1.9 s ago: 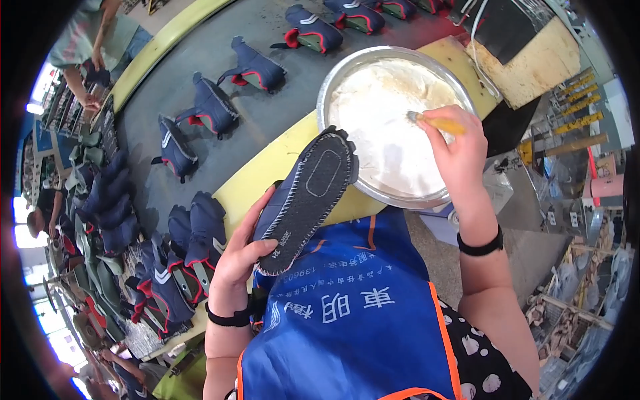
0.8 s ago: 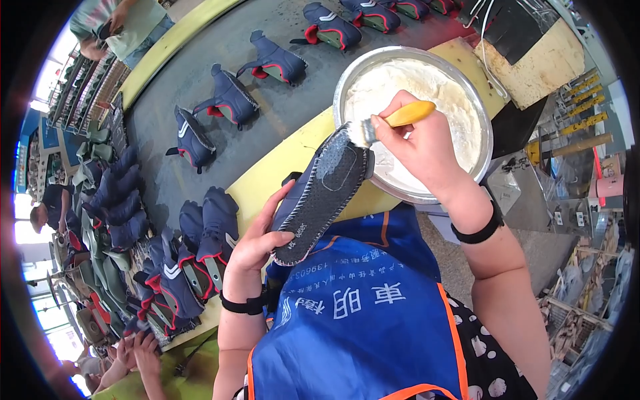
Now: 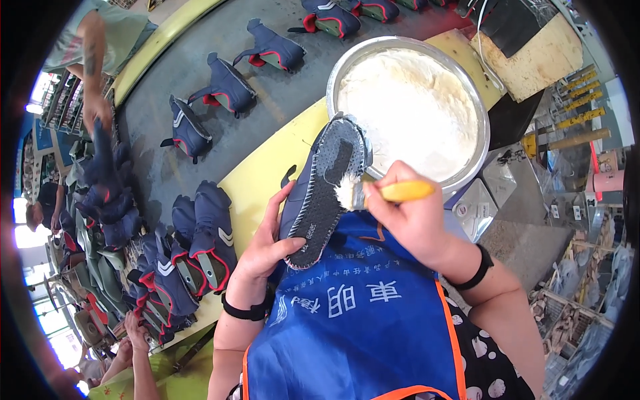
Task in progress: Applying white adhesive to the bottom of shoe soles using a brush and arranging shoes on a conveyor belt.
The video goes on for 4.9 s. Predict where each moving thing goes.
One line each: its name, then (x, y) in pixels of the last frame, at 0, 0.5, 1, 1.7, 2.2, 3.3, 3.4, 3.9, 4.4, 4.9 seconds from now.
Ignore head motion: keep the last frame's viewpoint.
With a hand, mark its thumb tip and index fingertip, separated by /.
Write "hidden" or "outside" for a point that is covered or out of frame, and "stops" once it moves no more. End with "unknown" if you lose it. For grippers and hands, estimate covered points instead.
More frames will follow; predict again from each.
yellow-handled glue brush: (385, 192) (356, 98) (314, 125) (484, 107) (494, 111) (461, 126) (463, 130) (422, 122) (381, 169) (371, 149)
navy shoe with red trim: (324, 192) (314, 192) (302, 201) (184, 166) (138, 174) (147, 180) stops
navy shoe with red trim: (212, 232) (212, 232) (212, 232) (212, 232) (212, 232) (300, 215) (286, 217) (256, 205) (305, 204) (304, 200)
left hand: (304, 243)/(293, 183) (290, 239)/(291, 182) (278, 232)/(288, 184) (162, 190)/(188, 180) (148, 178)/(132, 183) (291, 240)/(260, 218) (276, 233)/(240, 210) (252, 249)/(236, 207) (281, 238)/(281, 189) (271, 232)/(279, 189)
right hand: (373, 181)/(391, 189) (343, 105)/(356, 98) (296, 139)/(310, 131) (484, 97)/(482, 97) (498, 102)/(495, 107) (469, 116)/(468, 114) (466, 122)/(468, 119) (412, 124)/(419, 120) (387, 163)/(386, 155) (363, 150)/(360, 139)

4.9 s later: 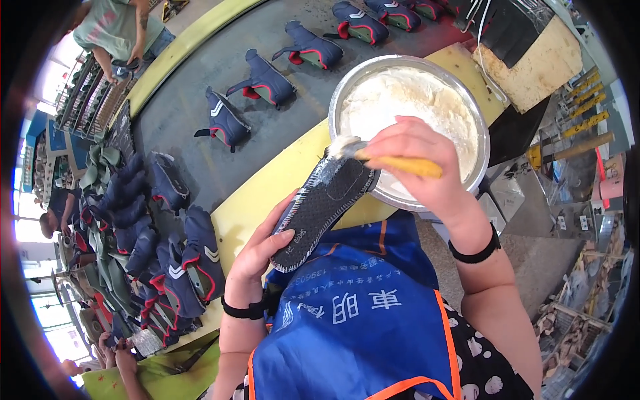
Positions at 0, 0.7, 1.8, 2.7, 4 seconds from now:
yellow-handled glue brush: (385, 159) (400, 146) (380, 131) (442, 159) (421, 147)
navy shoe with red trim: (322, 207) (329, 212) (326, 215) (241, 171) (215, 126)
left hand: (291, 235)/(299, 196) (310, 251)/(304, 203) (307, 256)/(300, 208) (220, 201)/(239, 184) (232, 234)/(219, 215)
right hand: (379, 160)/(375, 150) (385, 143)/(401, 150) (363, 139)/(382, 136) (442, 146)/(448, 151) (424, 138)/(429, 141)

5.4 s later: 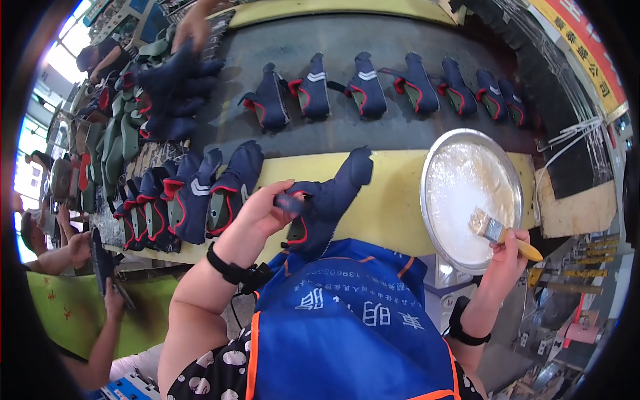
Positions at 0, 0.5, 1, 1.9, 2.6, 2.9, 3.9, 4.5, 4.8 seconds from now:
yellow-handled glue brush: (503, 236) (477, 212) (500, 218) (450, 212) (464, 208) (427, 250) (420, 170) (470, 173) (505, 216)
navy shoe with red trim: (325, 203) (313, 193) (376, 206) (373, 209) (371, 217) (370, 223) (353, 209) (359, 217) (347, 216)
left hand: (282, 174)/(286, 181) (311, 242)/(285, 192) (342, 232)/(346, 196) (340, 223)/(349, 190) (337, 244)/(345, 201) (342, 255)/(343, 208) (312, 213)/(330, 215) (322, 234)/(334, 207) (310, 217)/(337, 223)
right hand: (511, 233)/(513, 233) (471, 212)/(479, 210) (496, 215)/(503, 214) (450, 212)/(453, 204) (454, 202)/(462, 215) (422, 238)/(432, 252) (411, 174)/(423, 171) (458, 177)/(465, 171) (503, 212)/(504, 209)

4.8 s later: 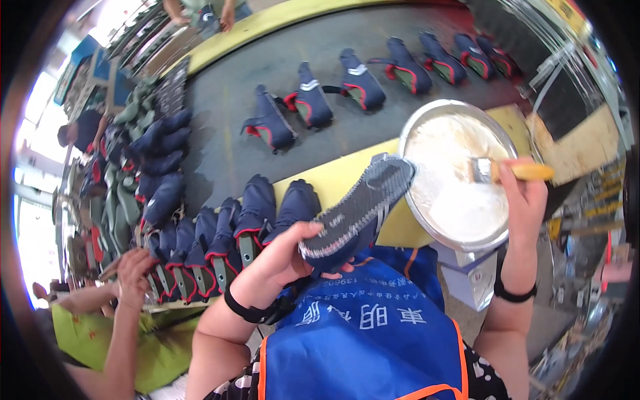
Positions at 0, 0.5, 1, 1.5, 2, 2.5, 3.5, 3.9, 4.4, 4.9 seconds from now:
yellow-handled glue brush: (505, 171) (520, 198) (521, 202) (511, 194) (532, 201) (497, 171) (496, 185) (496, 188) (414, 215) (427, 177)
navy shoe with red trim: (271, 120) (271, 120) (271, 120) (271, 120) (267, 105) (289, 100) stops
navy shoe with red trim: (355, 215) (223, 133) (225, 137) (239, 128) stops
navy shoe with red trim: (295, 210) (295, 210) (295, 210) (295, 210) (295, 210) (316, 226) (358, 221) (373, 226) (361, 224) (362, 223)
left hand: (318, 224)/(347, 224) (227, 125)/(229, 134) (237, 141)/(224, 159) (294, 146)/(308, 122) (290, 148)/(285, 137) (323, 263)/(301, 235) (321, 254)/(323, 213) (339, 246)/(343, 209) (337, 244)/(343, 206) (330, 240)/(341, 207)
right hand: (502, 167)/(502, 164) (525, 194)/(523, 194) (529, 197)/(526, 198) (518, 190)/(516, 191) (536, 198)/(532, 193) (512, 171)/(502, 161) (479, 185)/(485, 181) (491, 188)/(496, 181) (416, 215)/(411, 212) (421, 184)/(424, 178)

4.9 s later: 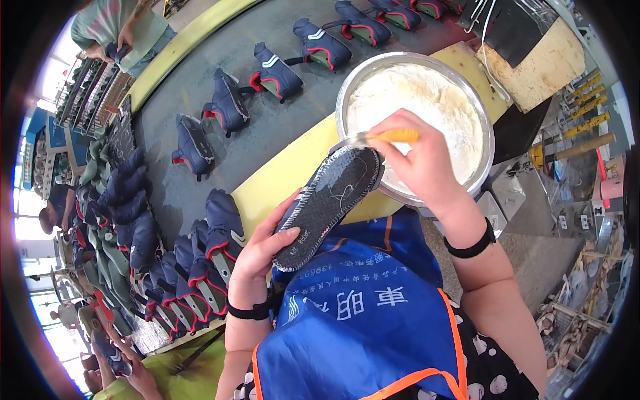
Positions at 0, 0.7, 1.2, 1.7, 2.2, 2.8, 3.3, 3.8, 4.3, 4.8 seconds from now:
yellow-handled glue brush: (378, 138) (394, 152) (381, 220) (374, 124) (344, 149) (464, 121) (473, 129) (466, 134) (433, 133) (445, 141)
navy shoe with red trim: (326, 205) (328, 209) (333, 211) (327, 210) (319, 208) (295, 200) (177, 167) (175, 160) stops
navy shoe with red trim: (225, 235) (225, 235) (225, 235) (225, 235) (225, 235) (225, 235) (225, 235) (225, 235) (240, 227) (273, 218)
left hand: (298, 233)/(302, 195) (303, 241)/(306, 203) (310, 248)/(304, 207) (304, 248)/(304, 206) (287, 234)/(300, 206) (238, 225)/(279, 217) (167, 164)/(170, 170) (190, 179)/(178, 176) (256, 252)/(227, 242) (269, 238)/(228, 208)
right hand: (374, 147)/(375, 139) (380, 150)/(393, 156) (368, 211)/(383, 217) (363, 131)/(373, 127) (339, 162)/(334, 150) (457, 117)/(457, 109) (471, 125)/(470, 120) (465, 128)/(463, 124) (437, 129)/(433, 123) (437, 140)/(440, 132)

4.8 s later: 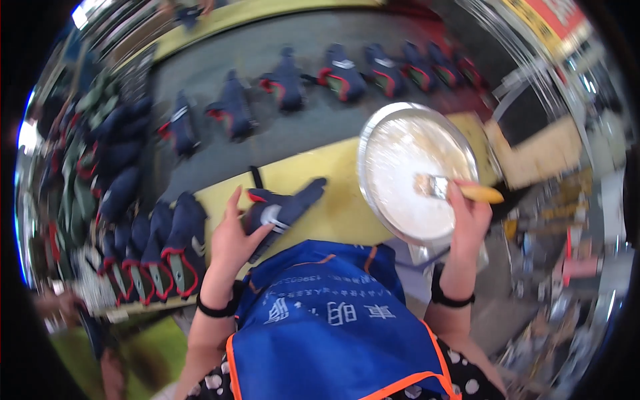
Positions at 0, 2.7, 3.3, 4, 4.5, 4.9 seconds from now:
yellow-handled glue brush: (457, 189) (389, 231) (394, 164) (390, 163) (397, 157) (457, 185)
navy shoe with red trim: (280, 212) (330, 222) (325, 224) (317, 217) (314, 225) (248, 189)
left hand: (271, 230)/(239, 188) (308, 266)/(303, 215) (303, 262)/(305, 214) (282, 247)/(292, 212) (283, 259)/(290, 218) (206, 206)/(245, 199)
right hand: (451, 187)/(455, 181) (377, 224)/(390, 233) (382, 165)/(393, 162) (382, 174)/(382, 167) (387, 164)/(389, 157) (459, 178)/(457, 177)

